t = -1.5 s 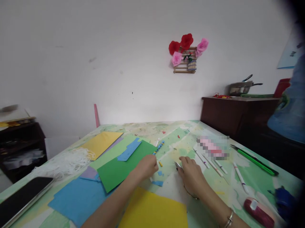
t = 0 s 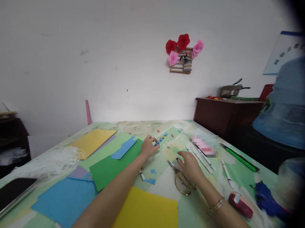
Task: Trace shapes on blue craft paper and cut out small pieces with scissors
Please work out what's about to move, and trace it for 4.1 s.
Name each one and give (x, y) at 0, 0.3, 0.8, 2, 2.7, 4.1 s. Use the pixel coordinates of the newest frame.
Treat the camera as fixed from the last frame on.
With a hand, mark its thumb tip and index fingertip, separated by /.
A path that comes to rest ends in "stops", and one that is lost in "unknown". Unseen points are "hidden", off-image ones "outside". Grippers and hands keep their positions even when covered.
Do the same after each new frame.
blue paper flute with dark dots: (161, 140) (158, 149) (139, 171) (141, 173) (142, 176) (131, 179)
thin yellow paper strip: hidden (159, 146) (139, 171) (140, 176) (139, 181) (134, 165)
left hand: (158, 143)/(157, 140) (155, 155)/(154, 154) (137, 181)/(139, 173) (138, 184)/(138, 177) (141, 188)/(139, 178) (135, 179)/(134, 173)
right hand: (179, 159)/(176, 155) (167, 159)/(165, 150) (144, 172)/(146, 167) (149, 174)/(147, 175) (149, 175)/(147, 176) (132, 202)/(130, 194)

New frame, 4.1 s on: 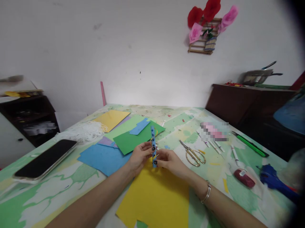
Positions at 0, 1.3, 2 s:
blue paper flute with dark dots: (154, 147) (159, 139) (158, 139)
thin yellow paper strip: (154, 137) (158, 151) (158, 151)
left hand: (156, 148)/(153, 144) (157, 153)/(155, 152) (158, 153)/(156, 152)
right hand: (154, 163)/(151, 158) (157, 155)/(156, 155) (157, 156)/(157, 154)

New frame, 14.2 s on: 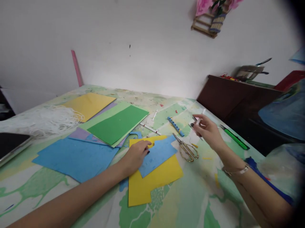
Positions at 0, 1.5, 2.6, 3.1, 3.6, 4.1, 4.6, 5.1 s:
white marker with peach band: (198, 120) (179, 168) (177, 149) (168, 148) (169, 155) stops
left hand: (147, 148)/(152, 146) (157, 167)/(144, 187) unknown
right hand: (191, 127)/(192, 120) (165, 165)/(174, 173) (164, 149)/(161, 152) (153, 157)/(156, 155) (152, 160)/(159, 161) (152, 156)/(162, 159) (152, 157)/(161, 161) (151, 158)/(161, 161)

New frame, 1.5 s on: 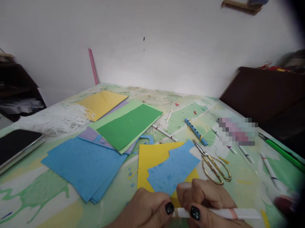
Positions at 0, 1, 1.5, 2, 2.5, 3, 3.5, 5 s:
white marker with peach band: (217, 213) (208, 173) (190, 166) (191, 175) (191, 173) (191, 173) (190, 174) (190, 177)
right hand: (194, 210)/(205, 219) (186, 170)/(181, 172) (168, 176)/(173, 173) (167, 178)/(176, 181) (167, 172)/(180, 179) (167, 174)/(180, 181) (166, 175)/(179, 182) (167, 179)/(181, 185)

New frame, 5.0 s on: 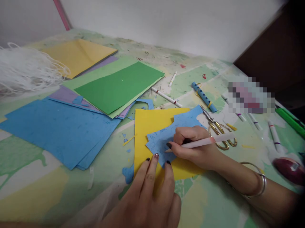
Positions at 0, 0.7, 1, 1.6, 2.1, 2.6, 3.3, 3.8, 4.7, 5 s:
white marker with peach band: (201, 142) (202, 142) (202, 142) (203, 143) (203, 143) (203, 142) (201, 138) (198, 140) (201, 139) (206, 132)
left hand: (173, 198)/(164, 200) (174, 198)/(165, 199) (173, 198)/(165, 198) (173, 199)/(164, 199) (173, 199)/(165, 198) (173, 198)/(164, 197) (172, 196)/(164, 197) (172, 199)/(164, 199) (171, 200)/(164, 199) (178, 184)/(168, 180)
right hand: (170, 145)/(187, 151) (171, 143)/(187, 149) (171, 144)/(188, 149) (172, 147)/(189, 151) (174, 147)/(193, 150) (174, 145)/(192, 149) (170, 140)/(184, 147) (168, 143)/(182, 148) (171, 140)/(186, 147) (177, 131)/(183, 134)

